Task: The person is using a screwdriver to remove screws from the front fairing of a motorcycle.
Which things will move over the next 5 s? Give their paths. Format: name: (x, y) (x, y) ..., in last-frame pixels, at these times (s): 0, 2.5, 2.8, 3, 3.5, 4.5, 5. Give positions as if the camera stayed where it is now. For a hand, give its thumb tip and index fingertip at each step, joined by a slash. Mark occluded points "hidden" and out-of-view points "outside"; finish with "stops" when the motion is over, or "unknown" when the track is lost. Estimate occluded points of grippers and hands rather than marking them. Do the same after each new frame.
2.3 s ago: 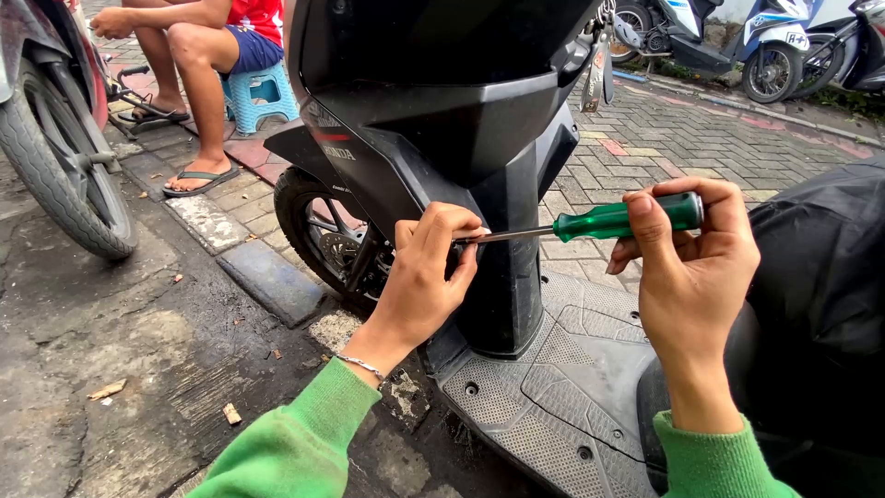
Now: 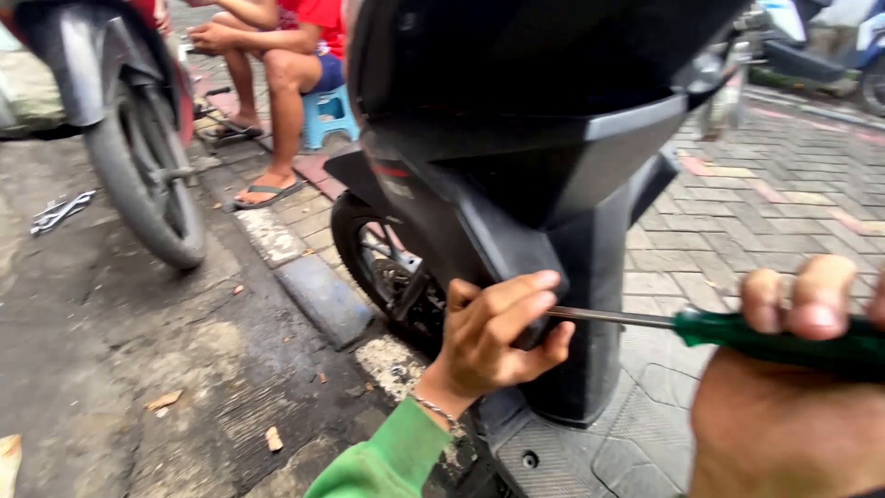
green-handled screwdriver: (733, 331) hidden (720, 315) (741, 325) (776, 333) (829, 318) (791, 288)
left hand: (572, 320)/(547, 299) (556, 284)/(560, 265) (584, 303)/(575, 283) (572, 307)/(575, 293) (585, 311)/(554, 293) (586, 308)/(603, 291) (595, 290)/(619, 282)

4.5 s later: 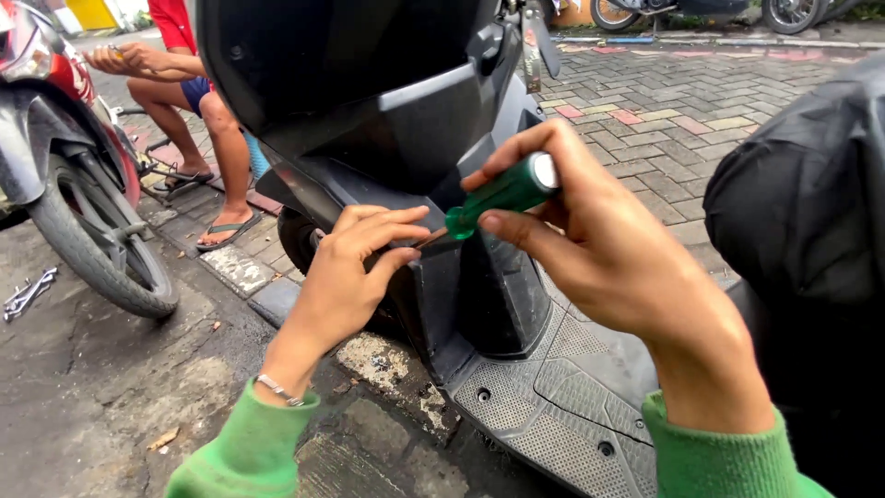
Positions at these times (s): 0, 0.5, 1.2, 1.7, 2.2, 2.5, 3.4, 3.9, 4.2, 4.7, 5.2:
green-handled screwdriver: (478, 209) (481, 197) (472, 193) (468, 199) (475, 190) (475, 189) (469, 192) (455, 190) stops
left hand: (415, 252)/(427, 236) (419, 236)/(434, 226) (418, 246)/(424, 219) (427, 240)/(427, 228) (408, 253)/(423, 229) (397, 259)/(403, 246) (401, 257)/(402, 247) (400, 258)/(401, 246) (399, 260)/(399, 244) stops
right hand: (488, 217)/(497, 177) (495, 153)/(537, 159) (520, 189)/(470, 113) (469, 176)/(495, 92) (517, 178)/(488, 100) (496, 165)/(490, 94) (501, 137)/(535, 63) (477, 153)/(499, 93) (466, 154)/(503, 82) (474, 162)/(518, 71) (486, 166)/(529, 61)

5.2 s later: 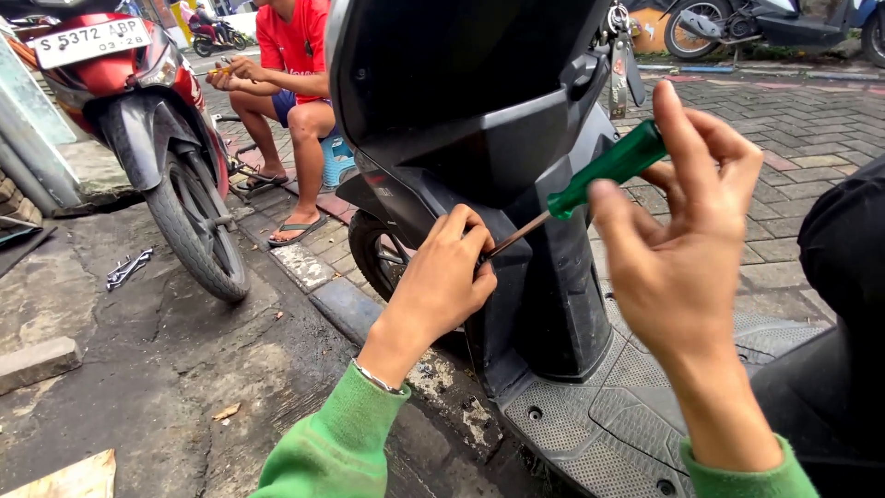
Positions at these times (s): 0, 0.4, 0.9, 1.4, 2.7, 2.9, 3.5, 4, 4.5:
green-handled screwdriver: (574, 196) (575, 198) (575, 201) (576, 199) (587, 192) (582, 188) (593, 205) (592, 201) (600, 208)
right hand: (604, 182)/(665, 89) (618, 174)/(646, 96) (593, 173)/(639, 100) (575, 178)/(635, 103) (624, 158)/(658, 112) (624, 160)/(659, 107) (622, 158)/(652, 132) (620, 140)/(639, 103) (659, 191)/(683, 118)

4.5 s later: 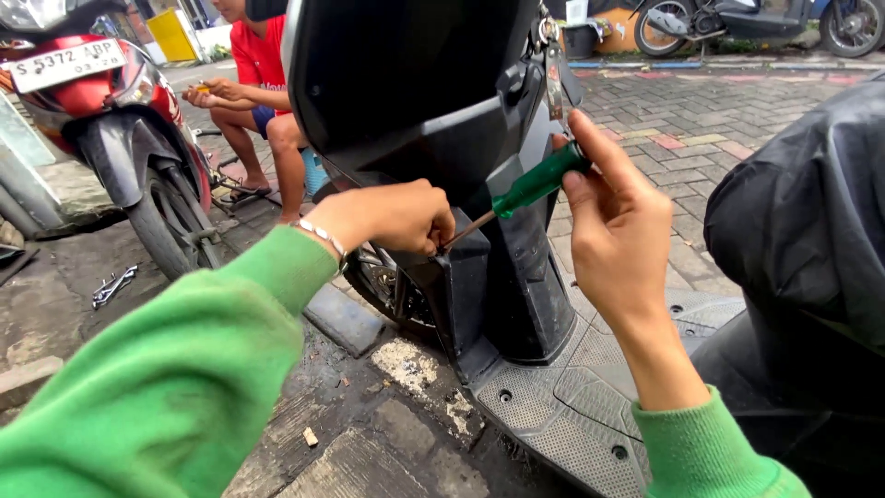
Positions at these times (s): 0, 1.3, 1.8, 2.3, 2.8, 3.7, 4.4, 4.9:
green-handled screwdriver: (519, 195) (514, 201) (509, 198) (511, 187) (509, 195) (485, 208) (499, 185) (510, 191)
left hand: (426, 247)/(436, 252) (430, 268)/(437, 245) (440, 265)/(441, 249) (440, 259)/(445, 249) (458, 252)/(447, 249) (452, 252)/(462, 233) (483, 224)/(485, 211) (503, 235)/(467, 232)
right hand: (565, 178)/(575, 116) (548, 178)/(564, 132) (544, 179)/(568, 129) (541, 172)/(580, 116) (543, 172)/(574, 126) (523, 172)/(533, 117) (536, 159)/(556, 129) (528, 167)/(557, 139)

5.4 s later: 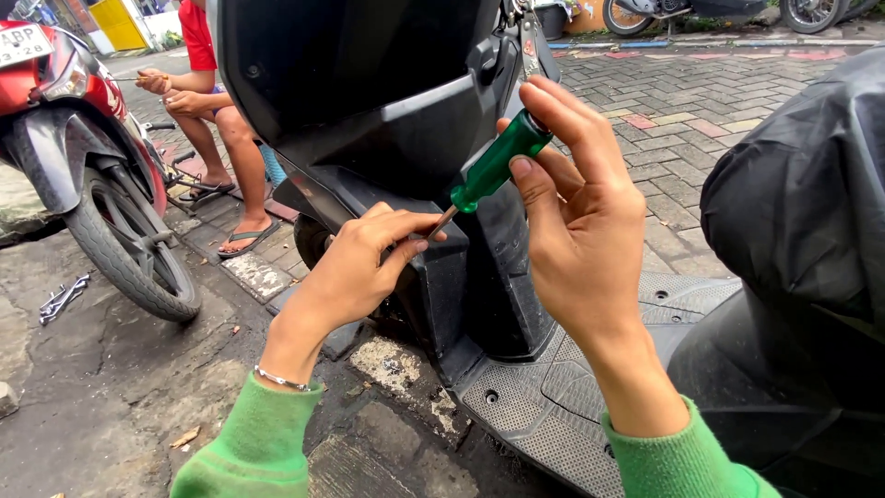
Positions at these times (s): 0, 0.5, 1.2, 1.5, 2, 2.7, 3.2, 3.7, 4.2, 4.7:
green-handled screwdriver: (477, 183) (479, 185) (489, 187) (493, 187) (492, 191) (515, 173) (551, 185) (610, 235) (522, 315) (525, 302)
small metal screw: hidden hidden (412, 254) (409, 256) (411, 254) (409, 239) (415, 244) (398, 255) (413, 276) (444, 268)
left hand: (425, 243)/(447, 218) (452, 242)/(420, 243) (408, 266)/(411, 251) (409, 268)/(408, 250) (409, 261)/(410, 254) (400, 245)/(411, 242) (408, 246)/(404, 234) (401, 258)/(393, 255) (404, 286)/(392, 278) (447, 314)/(410, 224)
right hand: (520, 157)/(525, 95) (522, 151)/(551, 72) (521, 153)/(555, 88) (537, 159)/(549, 98) (543, 165)/(550, 109) (579, 144)/(592, 84) (623, 150)/(626, 122) (630, 171)/(619, 154) (445, 282)/(431, 267) (452, 268)/(459, 262)

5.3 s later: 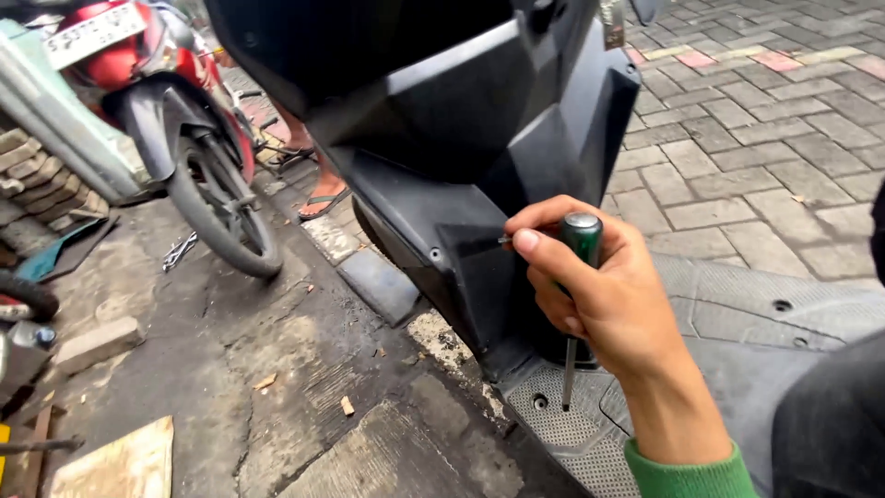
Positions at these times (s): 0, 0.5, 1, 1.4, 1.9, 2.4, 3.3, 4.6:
green-handled screwdriver: (575, 304) (651, 316) (547, 384) (427, 435) (425, 412) (416, 407) (525, 345) (546, 340)
small metal screw: (505, 239) (563, 280) (442, 366) (366, 413) (309, 415) (339, 410) (498, 367) hidden
right hand: (521, 235)/(515, 238) (580, 294)/(576, 278) (443, 397)/(465, 372) (342, 455)/(359, 437) (358, 436)/(356, 412) (356, 440)/(355, 407) (504, 370)/(508, 365) (524, 356)/(544, 361)

